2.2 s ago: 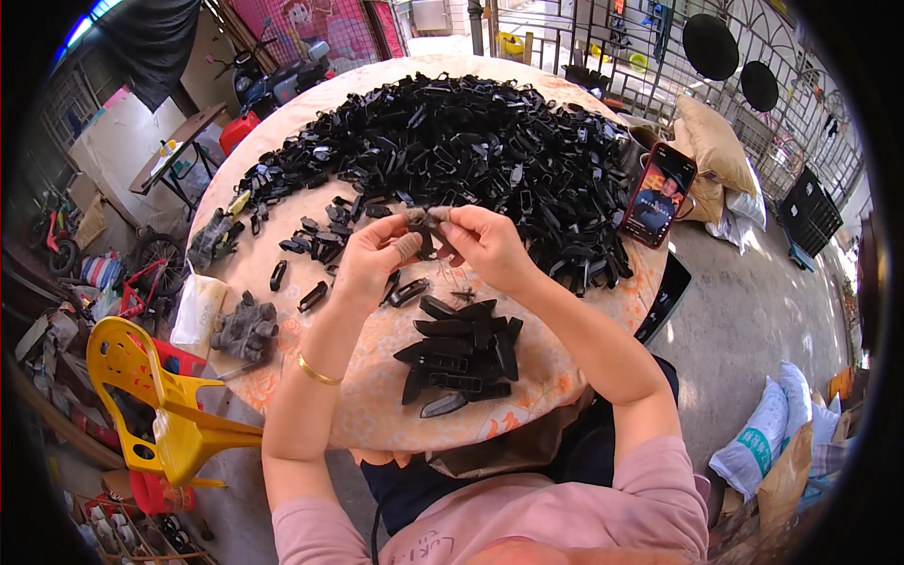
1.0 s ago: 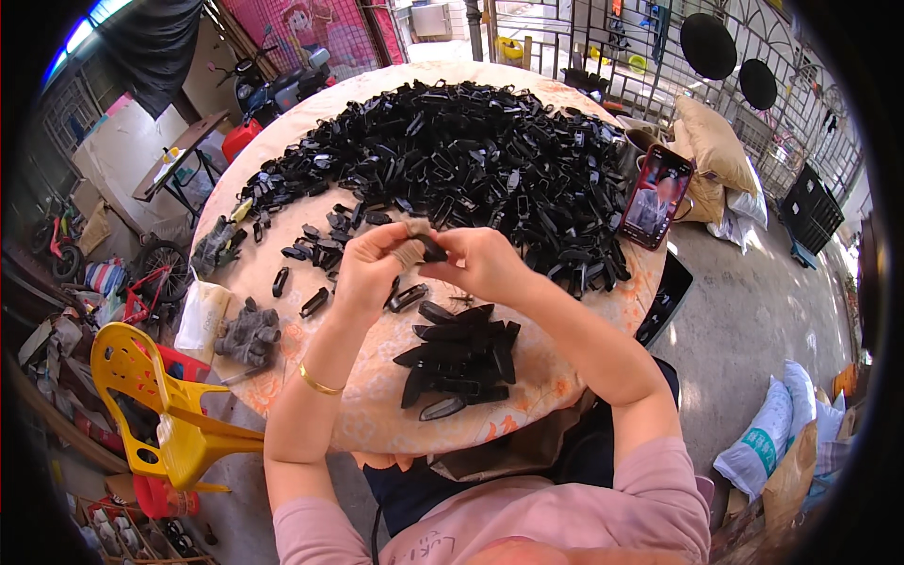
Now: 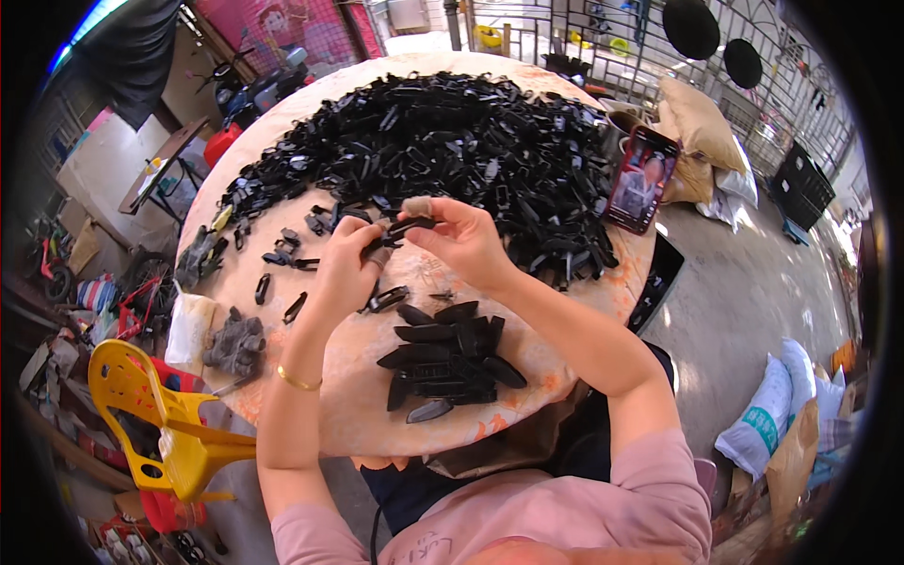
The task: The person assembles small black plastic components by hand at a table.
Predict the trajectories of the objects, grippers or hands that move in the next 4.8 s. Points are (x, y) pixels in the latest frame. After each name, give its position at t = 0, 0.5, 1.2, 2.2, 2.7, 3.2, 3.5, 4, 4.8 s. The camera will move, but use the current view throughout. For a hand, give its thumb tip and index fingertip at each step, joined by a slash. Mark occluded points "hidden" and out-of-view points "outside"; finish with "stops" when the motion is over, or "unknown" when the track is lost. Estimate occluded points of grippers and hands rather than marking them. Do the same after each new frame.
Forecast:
black plastic clip shell: (376, 244) (377, 231) (401, 243) hidden hidden hidden hidden hidden hidden
black plastic clip: hidden hidden hidden hidden (410, 274) (396, 247) (395, 254) (397, 260) hidden
left hand: (376, 249)/(376, 230) (372, 235)/(387, 215) (390, 237)/(394, 223) (362, 229)/(359, 229) (345, 251)/(345, 234) (393, 257)/(396, 235) (395, 267)/(395, 248) (381, 261)/(385, 241) (357, 295)/(320, 238)
right hand: (408, 240)/(403, 210) (413, 240)/(402, 212) (407, 255)/(408, 229) (397, 298)/(387, 290) (423, 276)/(413, 265) (415, 232)/(411, 226) (409, 239)/(406, 247) (398, 280)/(398, 255) (398, 309)/(400, 291)

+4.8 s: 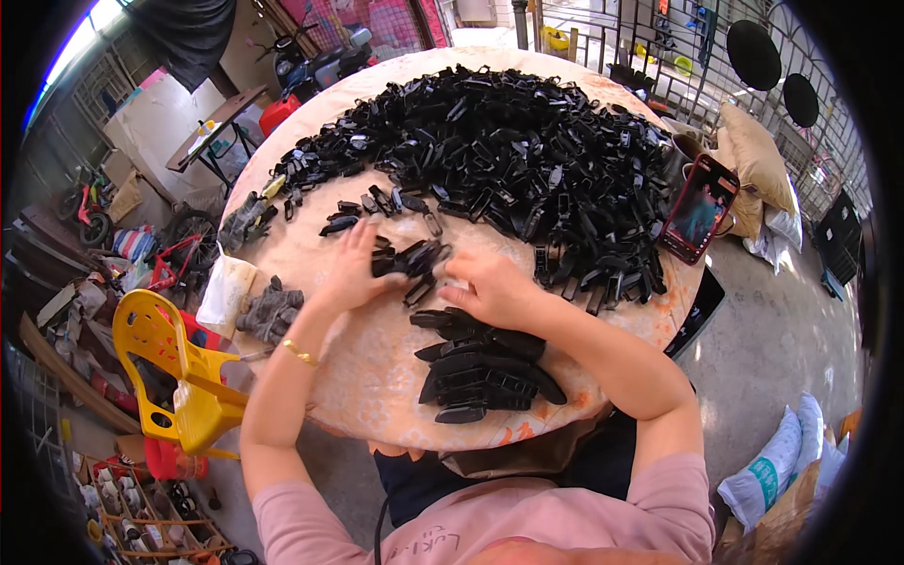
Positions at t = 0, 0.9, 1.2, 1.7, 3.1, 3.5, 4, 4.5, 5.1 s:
black plastic clip: hidden hidden (413, 216) (462, 256) (523, 342) hidden hidden hidden hidden
black plastic clip shell: hidden hidden hidden hidden hidden (410, 211) (456, 254) (461, 251) (454, 258)
black plastic clip frame: hidden hidden hidden hidden hidden (485, 238) (470, 218) hidden hidden
left hand: (403, 281)/(373, 219) (407, 216)/(400, 201) (418, 226)/(421, 206) (458, 268)/(458, 242) (454, 287)/(459, 270) (403, 218)/(405, 201) (450, 254)/(451, 234) (455, 257)/(458, 235) (439, 255)/(449, 233)
right hand: (444, 302)/(448, 285) (462, 285)/(456, 266) (480, 241)/(475, 202) (472, 241)/(476, 207) (472, 264)/(478, 248) (484, 248)/(487, 235) (488, 230)/(481, 200) (465, 240)/(466, 243) (447, 279)/(456, 259)

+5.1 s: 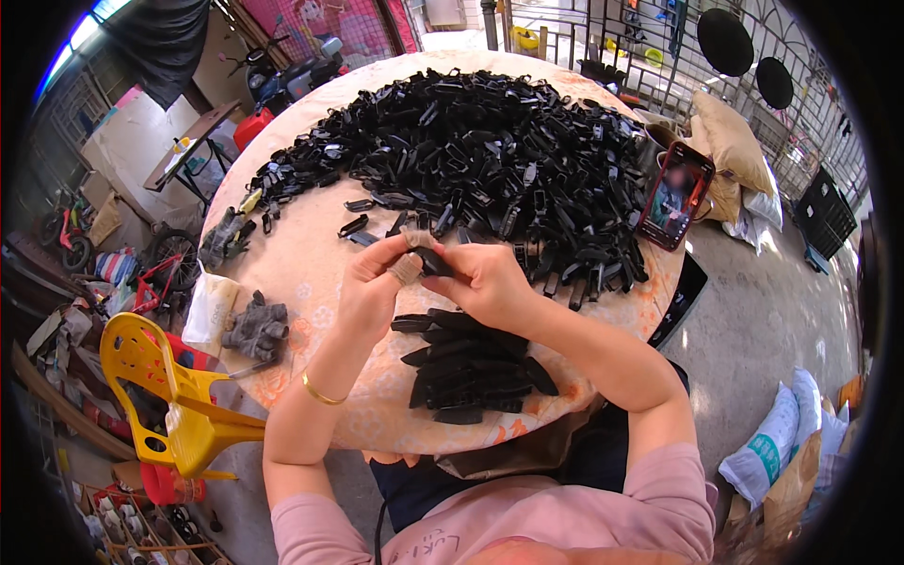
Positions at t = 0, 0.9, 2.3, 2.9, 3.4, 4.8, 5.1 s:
black plastic clip shell: (432, 261) (444, 316) hidden hidden hidden hidden hidden
black plastic clip: hidden (454, 222) (426, 242) (420, 248) (428, 264) hidden hidden
left hand: (416, 259)/(426, 236) (466, 319)/(453, 277) (412, 255)/(414, 232) (414, 255)/(417, 235) (411, 264)/(418, 244) (448, 251)/(447, 232) (435, 250)/(434, 227)
right hand: (426, 282)/(434, 262) (466, 224)/(465, 208) (437, 257)/(440, 234) (437, 269)/(442, 247) (424, 288)/(427, 256) (482, 222)/(473, 202) (462, 230)/(458, 234)

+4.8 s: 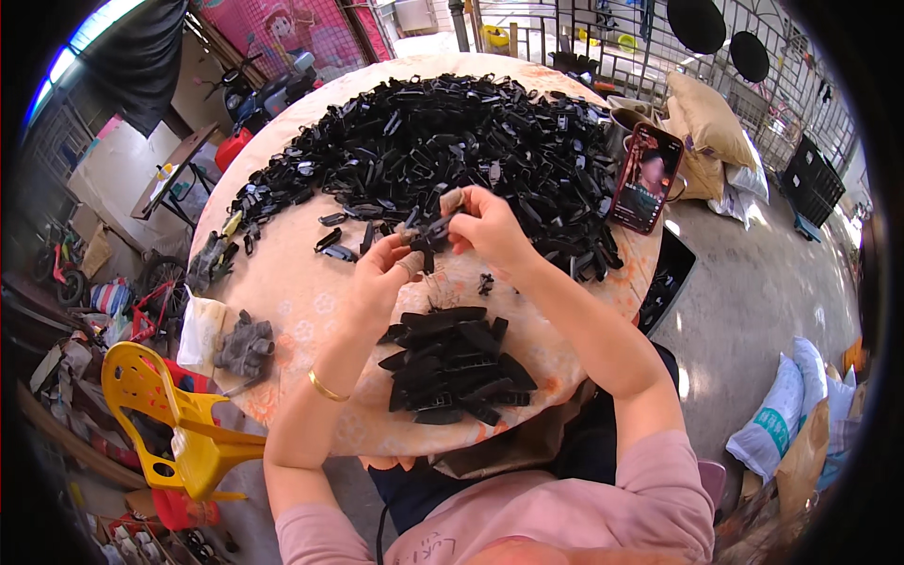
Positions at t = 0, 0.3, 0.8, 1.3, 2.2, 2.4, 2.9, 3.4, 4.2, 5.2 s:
black plastic clip: (428, 242) (411, 242) (412, 248) (411, 257) (434, 288) (434, 288) (434, 288) (434, 288) (434, 288) hidden
black plastic clip shell: hidden hidden hidden hidden hidden hidden (423, 232) (432, 242) (419, 225) (418, 260)
left hand: (420, 256)/(418, 238) (406, 256)/(404, 233) (401, 255)/(402, 232) (391, 254)/(397, 235) (454, 239)/(462, 229) (451, 230)/(466, 218) (417, 225)/(420, 222) (420, 233)/(428, 229) (411, 231)/(412, 211) (414, 255)/(417, 229)
right hand: (450, 225)/(440, 206) (429, 235)/(427, 239) (425, 241)/(426, 244) (410, 275)/(414, 257) (488, 235)/(486, 224) (489, 202)/(489, 191) (456, 192)/(443, 186) (463, 203)/(449, 187) (436, 238)/(434, 198) (424, 279)/(418, 258)

